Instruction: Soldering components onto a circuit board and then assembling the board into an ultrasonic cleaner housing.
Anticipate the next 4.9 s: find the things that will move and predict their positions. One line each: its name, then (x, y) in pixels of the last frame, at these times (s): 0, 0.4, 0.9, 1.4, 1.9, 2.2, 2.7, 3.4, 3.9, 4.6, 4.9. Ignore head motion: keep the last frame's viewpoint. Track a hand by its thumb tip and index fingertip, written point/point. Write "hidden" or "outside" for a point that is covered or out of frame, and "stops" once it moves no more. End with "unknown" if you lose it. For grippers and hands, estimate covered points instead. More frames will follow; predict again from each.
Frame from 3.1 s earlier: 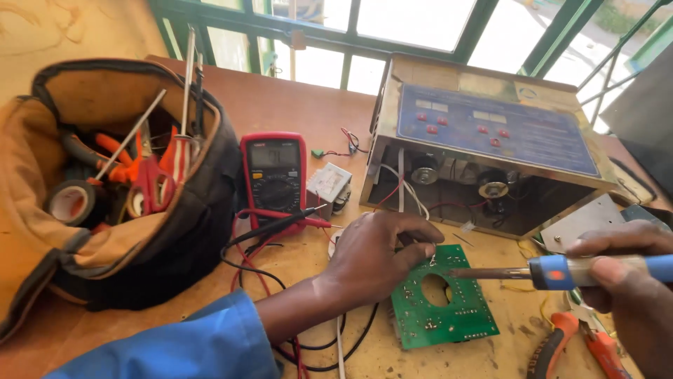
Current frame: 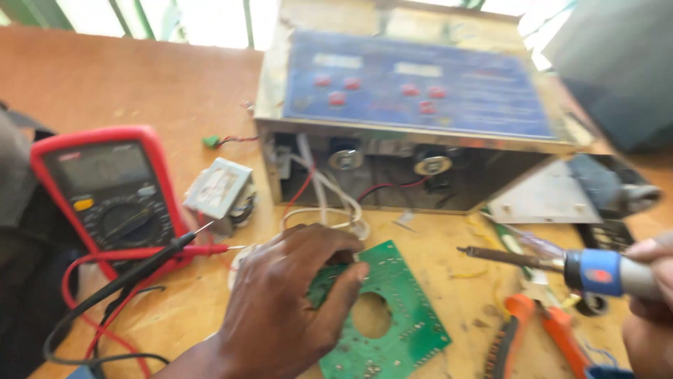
blue soldering iron: (620, 274) outside outside outside hidden hidden hidden hidden hidden hidden hidden
green circuit board: (376, 316) (385, 331) (380, 339) (380, 342) (381, 344) (379, 344) (381, 356) (376, 348) (381, 360) (384, 374) (378, 374)
perforated metal plate: (547, 197) (547, 197) (547, 197) (547, 197) (547, 197) (571, 157) (588, 127) (617, 151) (602, 148) (552, 177) (547, 184)
left hand: (362, 269)/(362, 248) (380, 286)/(373, 259) (378, 290)/(372, 256) (374, 287)/(367, 257) (374, 291)/(368, 256) (373, 291)/(368, 261) (367, 300)/(360, 264) outside/(365, 269) outside/(374, 270) outside/(367, 264) outside/(351, 249)
right hand: (658, 270)/(640, 257) outside outside outside/(644, 218) (606, 210)/(565, 208) (620, 180)/(591, 180) (609, 141)/(623, 137) outside (648, 182)/outside (578, 202)/(569, 218) (568, 208)/(588, 248)

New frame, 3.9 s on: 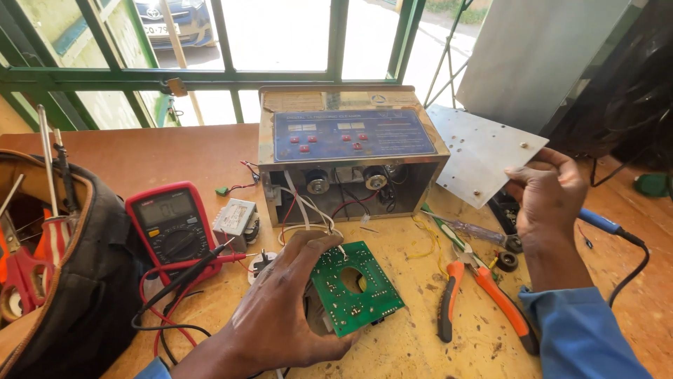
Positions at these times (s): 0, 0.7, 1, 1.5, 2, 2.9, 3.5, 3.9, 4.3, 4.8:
green circuit board: (353, 286) (351, 282) (347, 278) (339, 278) (351, 272) (372, 264) (358, 255) (378, 262) (382, 281) (405, 294)
perforated metal plate: (480, 154) (461, 178) (457, 182) (454, 189) (453, 190) (479, 175) (572, 162) (483, 221) (403, 253) (390, 257)
left hand: (360, 338)/(343, 238) (355, 326)/(334, 226) (350, 317)/(324, 218) (345, 315)/(320, 215) (377, 310)/(336, 200) (383, 312)/(348, 207) (367, 298)/(343, 199) (387, 315)/(372, 210) (391, 316)/(377, 236) (273, 327)/(256, 226)
right hand: (508, 169)/(535, 151) (480, 191)/(480, 203) (473, 195)/(494, 220) (471, 200)/(512, 229) (473, 198)/(512, 226) (529, 185)/(548, 181) (616, 231)/(629, 224) (579, 263)/(600, 294) (497, 328)/(495, 325) (516, 315)/(510, 288)

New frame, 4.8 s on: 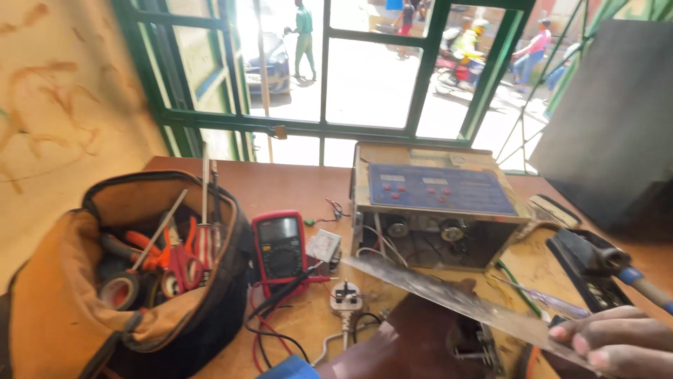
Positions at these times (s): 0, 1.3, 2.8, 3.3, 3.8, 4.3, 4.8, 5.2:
green circuit board: (473, 345) (448, 346) (448, 346) (448, 346) (448, 346) (458, 341) (494, 328) (512, 324)
perforated metal plate: (463, 305) (450, 229) (419, 247) (429, 253) (410, 230) (368, 242) (378, 259) (390, 273)
left hand: (365, 343)/(357, 255) (384, 298)/(365, 286) (229, 307)/(202, 215) (258, 294)/(220, 205) (380, 275)/(370, 292) (347, 260)/(354, 259) (352, 277)/(349, 312) (363, 287)/(354, 325)
right hand: outside/(590, 356) (472, 254)/(477, 227) (446, 268)/(440, 237) (458, 272)/(453, 236) (448, 337)/(439, 277) outside/(458, 295) (527, 355)/(494, 257) (530, 330)/(497, 247)

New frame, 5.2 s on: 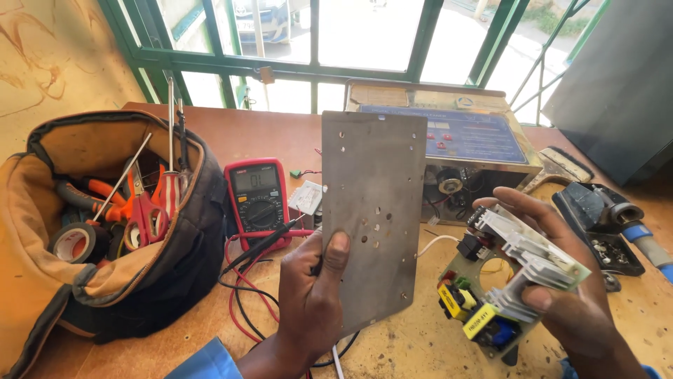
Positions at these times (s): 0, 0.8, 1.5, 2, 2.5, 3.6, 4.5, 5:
green circuit board: (505, 277) (427, 254) (404, 243) (409, 245) (409, 236) (402, 245) (434, 234) (420, 234)
perforated metal plate: (372, 221) (390, 239) (374, 245) (381, 214) (390, 195) (394, 198) (387, 258) (391, 266)
left hand: (341, 236)/(331, 276) (354, 263)/(379, 277) (387, 294)/(382, 259) (402, 306)/(377, 287) (392, 291)/(374, 256) (359, 281)/(379, 249) (342, 255)/(339, 218) (344, 270)/(337, 228)
right hand: (525, 283)/(496, 193) (389, 246)/(452, 183) (371, 252)/(424, 172) (385, 276)/(444, 172) (395, 287)/(461, 169) (391, 302)/(449, 176) (423, 284)/(491, 180) (422, 284)/(456, 187)

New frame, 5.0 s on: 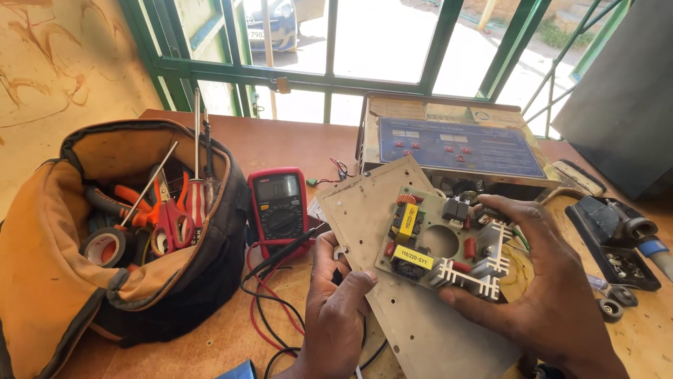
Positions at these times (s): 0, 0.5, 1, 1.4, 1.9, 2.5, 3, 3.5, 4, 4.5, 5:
green circuit board: (444, 243) (427, 260) (429, 270) (428, 272) (433, 292) (442, 294) (442, 290) (442, 289) (438, 292) (434, 293) (432, 293)
perforated metal plate: (415, 274) (416, 276) (416, 288) (414, 284) (413, 275) (419, 273) (415, 275) (415, 274) (415, 270) (407, 278) (407, 278)
left hand: (369, 277)/(361, 235) (397, 320)/(390, 253) (406, 328)/(383, 278) (410, 328)/(388, 291) (411, 316)/(379, 263) (414, 319)/(358, 267) (414, 321)/(363, 274) (411, 321)/(371, 268) (414, 321)/(409, 287) (398, 320)/(392, 285) (409, 325)/(404, 289)
right hand: (446, 292)/(480, 198) (419, 318)/(446, 219) (449, 327)/(445, 237) (451, 333)/(463, 253) (458, 341)/(467, 266) (482, 345)/(477, 271) (468, 347)/(470, 268) (466, 350)/(469, 260) (462, 354)/(465, 271) (457, 358)/(461, 268) (451, 365)/(457, 269)

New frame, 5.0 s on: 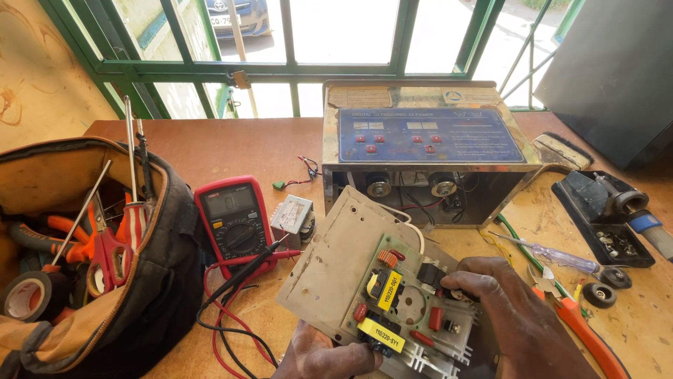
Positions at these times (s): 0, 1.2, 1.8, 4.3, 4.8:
perforated metal plate: (383, 297) (397, 308) (394, 306) hidden hidden
left hand: (386, 354)/(381, 308) (386, 353)/(382, 298) outside/(385, 361) unknown
right hand: outside/(440, 276) (445, 364)/(430, 265) (451, 370)/(427, 263) outside/(432, 289) (462, 367)/(438, 312)

